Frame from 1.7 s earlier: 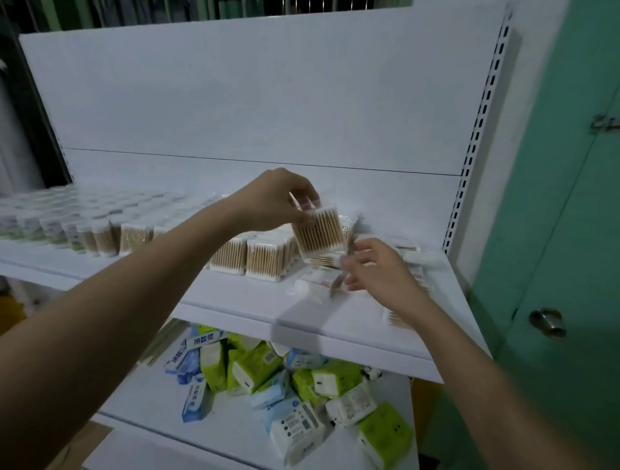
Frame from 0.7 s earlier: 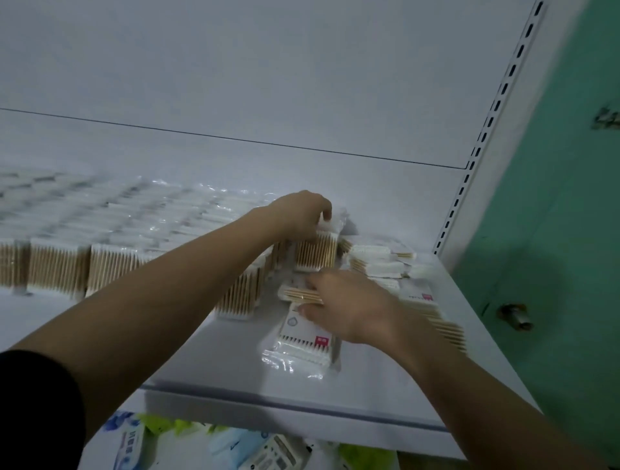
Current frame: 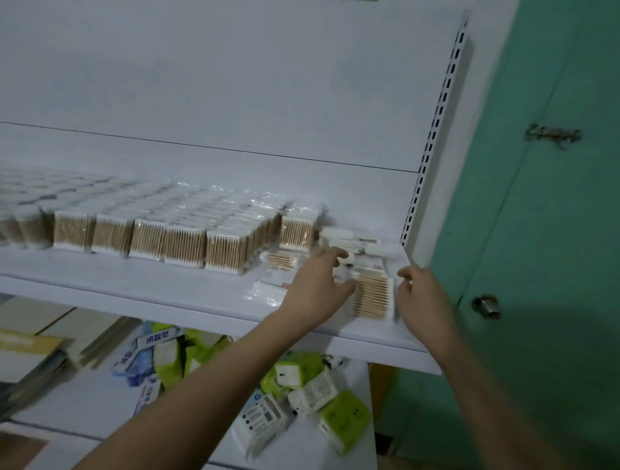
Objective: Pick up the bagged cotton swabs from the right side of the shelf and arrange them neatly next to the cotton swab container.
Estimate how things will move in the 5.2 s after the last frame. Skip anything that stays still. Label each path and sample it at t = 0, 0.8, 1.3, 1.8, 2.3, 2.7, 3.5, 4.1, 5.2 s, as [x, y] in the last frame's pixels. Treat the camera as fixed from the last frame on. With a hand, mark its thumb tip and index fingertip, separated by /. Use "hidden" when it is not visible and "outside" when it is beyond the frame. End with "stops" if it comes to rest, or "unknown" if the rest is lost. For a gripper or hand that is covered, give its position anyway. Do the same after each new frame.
bag of cotton swabs: [372, 294] [360, 285] [330, 252] [294, 215] [297, 239] [298, 237] [298, 237] [298, 237] hidden
bag of cotton swabs: [274, 286] [274, 286] [274, 286] [274, 286] [274, 286] [274, 286] [286, 297] [287, 283] [294, 244]
bag of cotton swabs: [282, 260] [282, 260] [282, 260] [282, 260] [282, 260] [282, 260] [282, 260] hidden [278, 282]
left hand: [357, 278]/[349, 253] [353, 297]/[346, 277] [328, 247]/[330, 231] [292, 206]/[296, 192] [298, 229]/[306, 214] [288, 223]/[290, 218] [297, 307]/[283, 295] [288, 273]/[280, 256] [291, 228]/[296, 224]
right hand: [405, 280]/[399, 272] [412, 276]/[401, 267] [348, 264]/[347, 258] [280, 253]/[281, 253] [279, 264]/[278, 258] [309, 250]/[305, 251] [315, 313]/[310, 299] [306, 287]/[302, 281] [280, 289]/[272, 274]

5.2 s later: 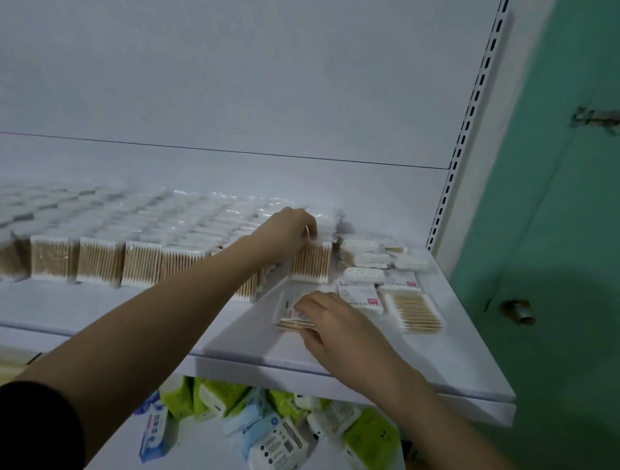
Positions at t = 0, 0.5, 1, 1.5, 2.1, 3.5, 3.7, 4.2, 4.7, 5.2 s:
bag of cotton swabs: [299, 312] [306, 312] [303, 317] [319, 336] [322, 339] hidden [311, 265] [311, 265] [311, 265] hidden
bag of cotton swabs: [412, 310] [412, 310] [412, 310] [412, 310] [412, 310] [412, 310] [412, 310] [428, 332] [442, 349] [396, 317]
left hand: [307, 242]/[312, 236] [319, 265]/[327, 259] [311, 334]/[310, 302] [328, 339]/[328, 329] [314, 332]/[319, 307] [337, 267]/[347, 250] [392, 311]/[394, 288] [428, 354]/[416, 318] [433, 378]/[437, 333] [401, 320]/[395, 244]
right hand: [304, 321]/[292, 302] [347, 305]/[340, 286] [350, 338]/[335, 320] [342, 349]/[345, 302] [327, 334]/[328, 301] [356, 312]/[346, 299] [437, 300]/[435, 280] [464, 346]/[450, 323] [490, 326]/[477, 300] [414, 329]/[413, 303]

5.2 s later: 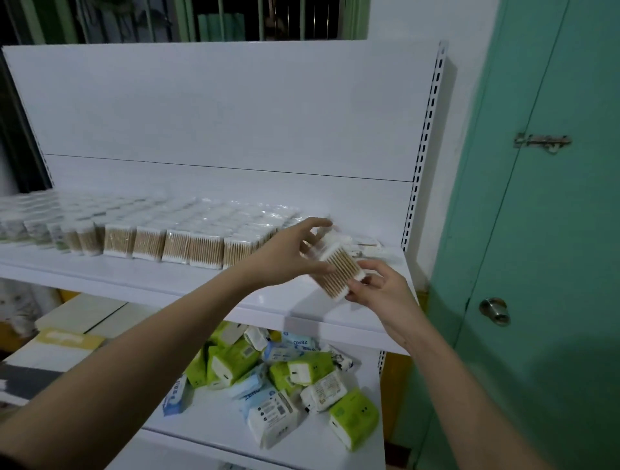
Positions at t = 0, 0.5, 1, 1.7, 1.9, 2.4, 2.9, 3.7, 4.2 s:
bag of cotton swabs: [336, 271] [287, 252] [292, 255] [291, 254] [291, 254] hidden hidden hidden hidden
bag of cotton swabs: [321, 270] [321, 273] [321, 280] [328, 296] [323, 304] [294, 260] [289, 261] [280, 258] [280, 258]
left hand: [333, 269]/[335, 223] [284, 243]/[291, 230] [281, 239]/[301, 235] [325, 330]/[329, 293] [316, 319]/[323, 298] [286, 250]/[291, 238] [275, 246]/[298, 238] [307, 230]/[317, 214] [341, 231]/[344, 222]
right hand: [349, 281]/[352, 265] [318, 281]/[321, 263] [325, 291]/[319, 276] [347, 281]/[335, 283] [359, 277]/[346, 277] [310, 280]/[312, 258] [309, 261]/[308, 257] [324, 225]/[320, 234] [360, 216]/[364, 226]

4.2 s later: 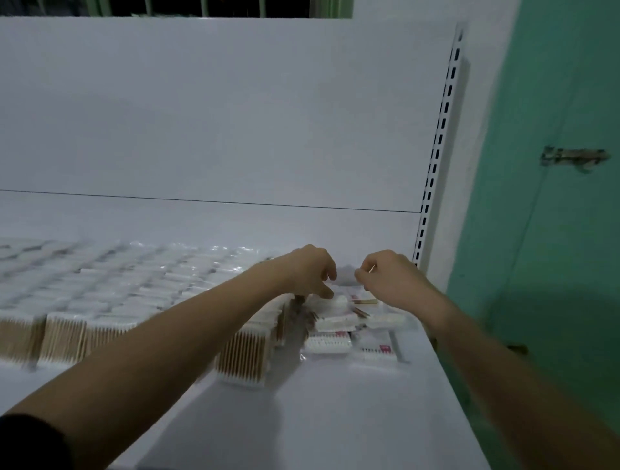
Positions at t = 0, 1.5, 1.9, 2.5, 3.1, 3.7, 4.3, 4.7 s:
bag of cotton swabs: [341, 277] [327, 254] [325, 276] [329, 284] [329, 284] [329, 284] [329, 284] hidden
bag of cotton swabs: [383, 317] [383, 317] [383, 317] [383, 317] [416, 333] [383, 269] [334, 248] [327, 274]
left hand: [334, 292]/[335, 275] [326, 246]/[330, 233] [321, 257]/[330, 254] [370, 265]/[368, 254] [408, 350]/[388, 314] [356, 261]/[362, 272] [322, 240]/[326, 231] [323, 267]/[327, 251]
right hand: [360, 270]/[365, 282] [325, 295]/[314, 291] [327, 303]/[317, 303] [378, 267]/[373, 273] [391, 301]/[385, 310] [376, 276]/[374, 261] [348, 278]/[343, 289] [320, 309]/[313, 305]

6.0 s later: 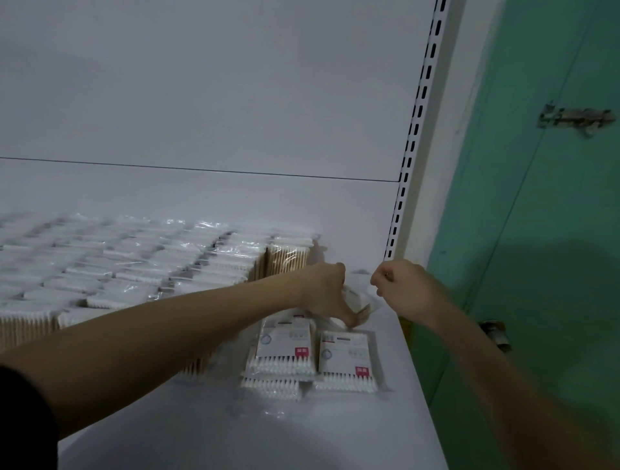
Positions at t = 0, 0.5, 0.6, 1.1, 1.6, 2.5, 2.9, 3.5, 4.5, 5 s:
bag of cotton swabs: [356, 305] [366, 266] [343, 255] [292, 254] [291, 271] [279, 275] [279, 275] hidden hidden hidden
bag of cotton swabs: [285, 346] [285, 346] [285, 346] [285, 346] [292, 357] [266, 389] [297, 432] [272, 311] [284, 289] [281, 298]
bag of cotton swabs: [272, 386] [272, 386] [272, 386] [272, 386] [272, 386] [272, 386] [272, 386] [272, 386] [272, 386] [276, 409]
left hand: [360, 324]/[344, 284] [366, 256]/[337, 261] [353, 221]/[323, 251] [287, 243]/[289, 228] [290, 254]/[291, 241] [304, 399]/[309, 339] [323, 365]/[321, 382] [276, 288]/[279, 262] [290, 261]/[297, 237] [296, 461]/[302, 393]
right hand: [378, 273]/[371, 284] [358, 275]/[354, 259] [354, 266]/[348, 261] [305, 276]/[312, 293] [293, 314]/[281, 306] [365, 347]/[364, 321] [336, 397]/[339, 345] [310, 320]/[314, 300] [330, 307]/[331, 287] [353, 286]/[338, 283]

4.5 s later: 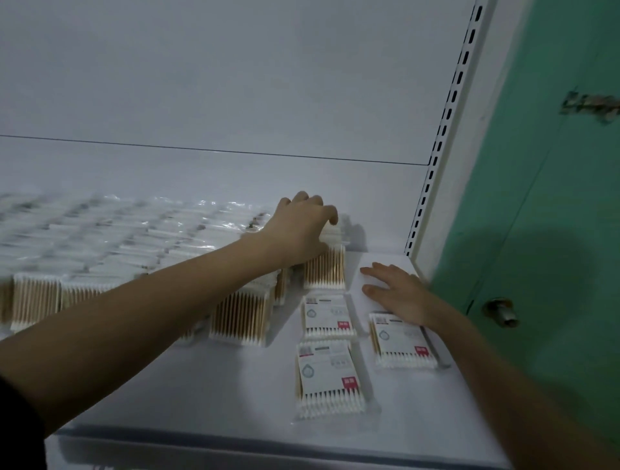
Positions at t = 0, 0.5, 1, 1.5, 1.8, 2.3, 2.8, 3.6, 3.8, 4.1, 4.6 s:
bag of cotton swabs: [328, 378] [335, 372] [341, 374] [320, 263] [322, 262] [326, 276] [328, 284] hidden hidden hidden hidden
bag of cotton swabs: [326, 316] [326, 316] [326, 316] [326, 316] [326, 316] [326, 316] [339, 341] [333, 291] [323, 292] [327, 295] [327, 295]
bag of cotton swabs: [401, 341] [401, 341] [401, 341] [401, 341] [401, 341] [401, 341] [401, 341] [401, 341] [401, 341] [401, 341] [409, 360]
left hand: [330, 240]/[335, 218] [373, 405]/[362, 354] [343, 412]/[349, 372] [319, 255]/[317, 226] [326, 254]/[323, 229] [330, 255]/[338, 231] [351, 380]/[349, 332] [330, 275]/[332, 249] [308, 269]/[322, 253] [338, 272]/[347, 245] [419, 396]/[408, 348]
right hand: [364, 283]/[361, 266] [395, 262]/[379, 260] [389, 387]/[356, 352] [366, 288]/[355, 281] [329, 329]/[321, 300] [347, 332]/[338, 301] [391, 318]/[380, 310] [346, 301]/[346, 295] [332, 300]/[341, 295] [359, 274]/[366, 280] [464, 327]/[443, 325]

